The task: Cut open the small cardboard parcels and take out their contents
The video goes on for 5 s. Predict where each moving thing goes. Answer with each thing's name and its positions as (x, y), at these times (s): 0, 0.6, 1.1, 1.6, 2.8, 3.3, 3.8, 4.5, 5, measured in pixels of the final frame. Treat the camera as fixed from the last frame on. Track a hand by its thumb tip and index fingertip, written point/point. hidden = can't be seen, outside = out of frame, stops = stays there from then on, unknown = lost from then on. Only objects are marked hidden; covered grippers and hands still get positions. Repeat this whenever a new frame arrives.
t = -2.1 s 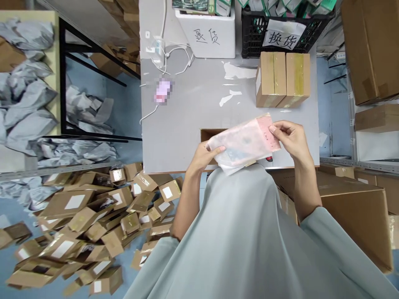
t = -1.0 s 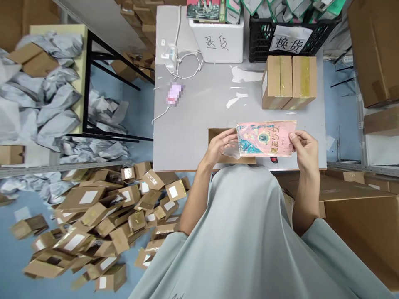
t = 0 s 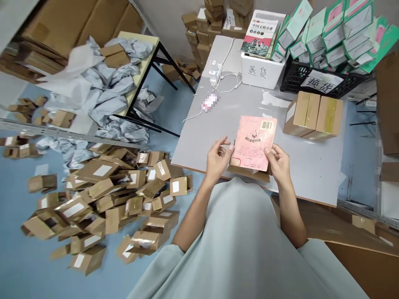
pink illustrated book: (254, 143) (230, 150) (208, 142) (212, 146) (207, 140) (210, 143) (200, 143) (195, 152) (188, 141)
left hand: (236, 148)/(234, 141) (214, 147)/(217, 143) (201, 150)/(202, 148) (200, 147)/(209, 140) (205, 157)/(212, 149) (193, 147)/(202, 146) (192, 152)/(196, 149) (178, 150)/(192, 148) (185, 150)/(192, 150)
right hand: (264, 149)/(261, 146) (250, 148)/(241, 144) (210, 155)/(211, 146) (216, 156)/(220, 152) (202, 150)/(212, 143) (215, 152)/(226, 144) (209, 154)/(212, 148) (195, 155)/(201, 150) (201, 154)/(212, 147)

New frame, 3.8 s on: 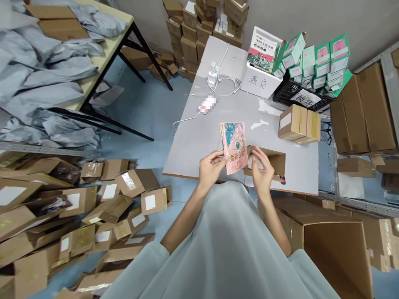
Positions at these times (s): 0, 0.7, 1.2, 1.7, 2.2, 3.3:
pink illustrated book: (234, 147) (233, 156) (222, 146) (238, 152) (238, 162) (232, 159)
left hand: (230, 157)/(228, 154) (218, 154)/(220, 153) (226, 155)/(225, 155) (232, 160)/(229, 148) (226, 161)/(228, 162) (224, 154)/(220, 162)
right hand: (251, 157)/(249, 151) (248, 159)/(241, 154) (244, 158)/(243, 151) (254, 157)/(246, 154) (255, 167)/(253, 162) (250, 165)/(246, 172)

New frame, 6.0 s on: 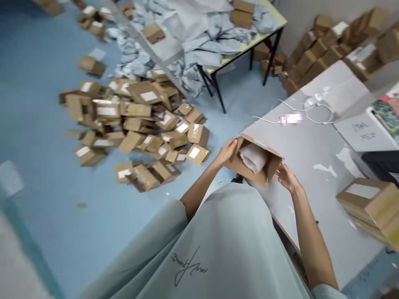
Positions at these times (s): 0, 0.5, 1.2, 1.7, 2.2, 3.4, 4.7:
white foam sleeve: (252, 158) (148, 141) hidden hidden hidden hidden hidden
open cardboard box: (254, 160) (154, 148) hidden hidden hidden hidden hidden
small yellow-taped cardboard parcel: (383, 233) (383, 233) (383, 233) (383, 233) (396, 229) (321, 217) (296, 198)
right hand: (279, 161)/(275, 164) (203, 156)/(197, 156) (317, 242)/(310, 231) (377, 255)/(364, 245) (373, 224)/(377, 231) (304, 235)/(320, 230) (300, 214)/(303, 210)

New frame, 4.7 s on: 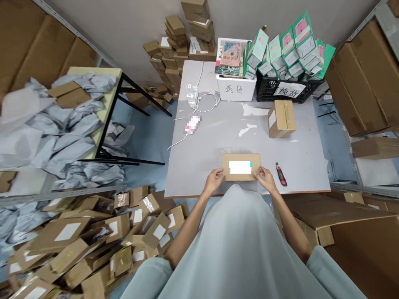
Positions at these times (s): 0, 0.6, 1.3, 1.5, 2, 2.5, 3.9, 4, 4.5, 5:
small yellow-taped cardboard parcel: (241, 167) (234, 172) (238, 169) (238, 168) (239, 166) (239, 155) (255, 162) (255, 162) (241, 159) (225, 158)
left hand: (223, 175)/(224, 170) (213, 182)/(215, 180) (218, 170)/(219, 167) (217, 172)/(218, 168) (217, 169)/(220, 170) (222, 163)/(224, 163) (261, 175)/(264, 166) (262, 175)/(265, 165) (227, 162)/(224, 156) (205, 160)/(206, 160)
right hand: (254, 173)/(257, 166) (252, 187)/(249, 184) (257, 169)/(256, 167) (258, 170)/(257, 167) (257, 171)/(257, 169) (254, 161)/(253, 159) unknown

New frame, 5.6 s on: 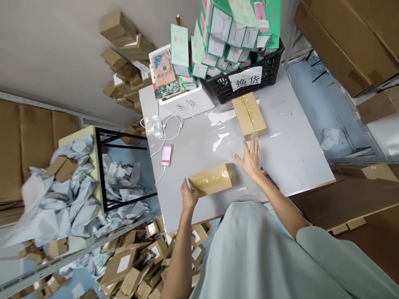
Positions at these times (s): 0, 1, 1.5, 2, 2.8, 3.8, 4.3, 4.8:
small yellow-taped cardboard parcel: (212, 180) (215, 178) (213, 180) (209, 182) (208, 198) stops
small yellow-taped cardboard parcel: (249, 115) (272, 107) (268, 106) stops
red and black utility knife: (268, 177) (268, 177) (269, 177) (241, 182) (227, 192) (199, 208) (197, 208) (208, 202)
left hand: (198, 183)/(189, 177) (209, 168)/(203, 161) (204, 188)/(193, 174) (204, 199)/(192, 172) (201, 212)/(198, 189) (203, 211)/(199, 189) (203, 210)/(199, 187) (199, 212)/(198, 188)
right hand: (234, 155)/(243, 141) (263, 124)/(276, 110) (266, 181)/(271, 175) (240, 175)/(244, 177) (227, 192)/(237, 191) (199, 208)/(210, 199) (197, 208)/(208, 201) (212, 199)/(218, 197)

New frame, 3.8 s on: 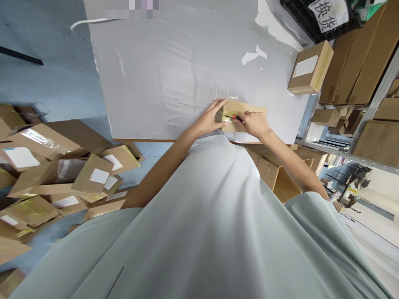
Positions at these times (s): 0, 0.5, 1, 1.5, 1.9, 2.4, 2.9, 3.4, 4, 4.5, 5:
small yellow-taped cardboard parcel: (242, 117) (243, 116) (244, 116) (243, 114) (243, 115) (242, 116) (232, 116) (249, 118) (256, 120) stops
red and black utility knife: (240, 120) (240, 118) (254, 119) (269, 117) (280, 118) (282, 119) (270, 119) (286, 116) (286, 122) (261, 129) (256, 125)
left hand: (229, 126)/(227, 100) (229, 125)/(227, 98) (231, 124)/(226, 98) (237, 112)/(224, 94) (240, 111)/(224, 97) (240, 112)/(227, 96) (223, 109)/(206, 96) (228, 112)/(224, 108) (243, 109)/(240, 106) stops
right hand: (235, 120)/(240, 118) (234, 118)/(238, 118) (252, 117)/(248, 120) (260, 116)/(256, 119) (269, 119)/(266, 121) (269, 120)/(267, 120) (257, 116)/(252, 118) (274, 114)/(266, 114) (276, 122)/(272, 118) (249, 131)/(247, 122) (247, 127)/(245, 121)

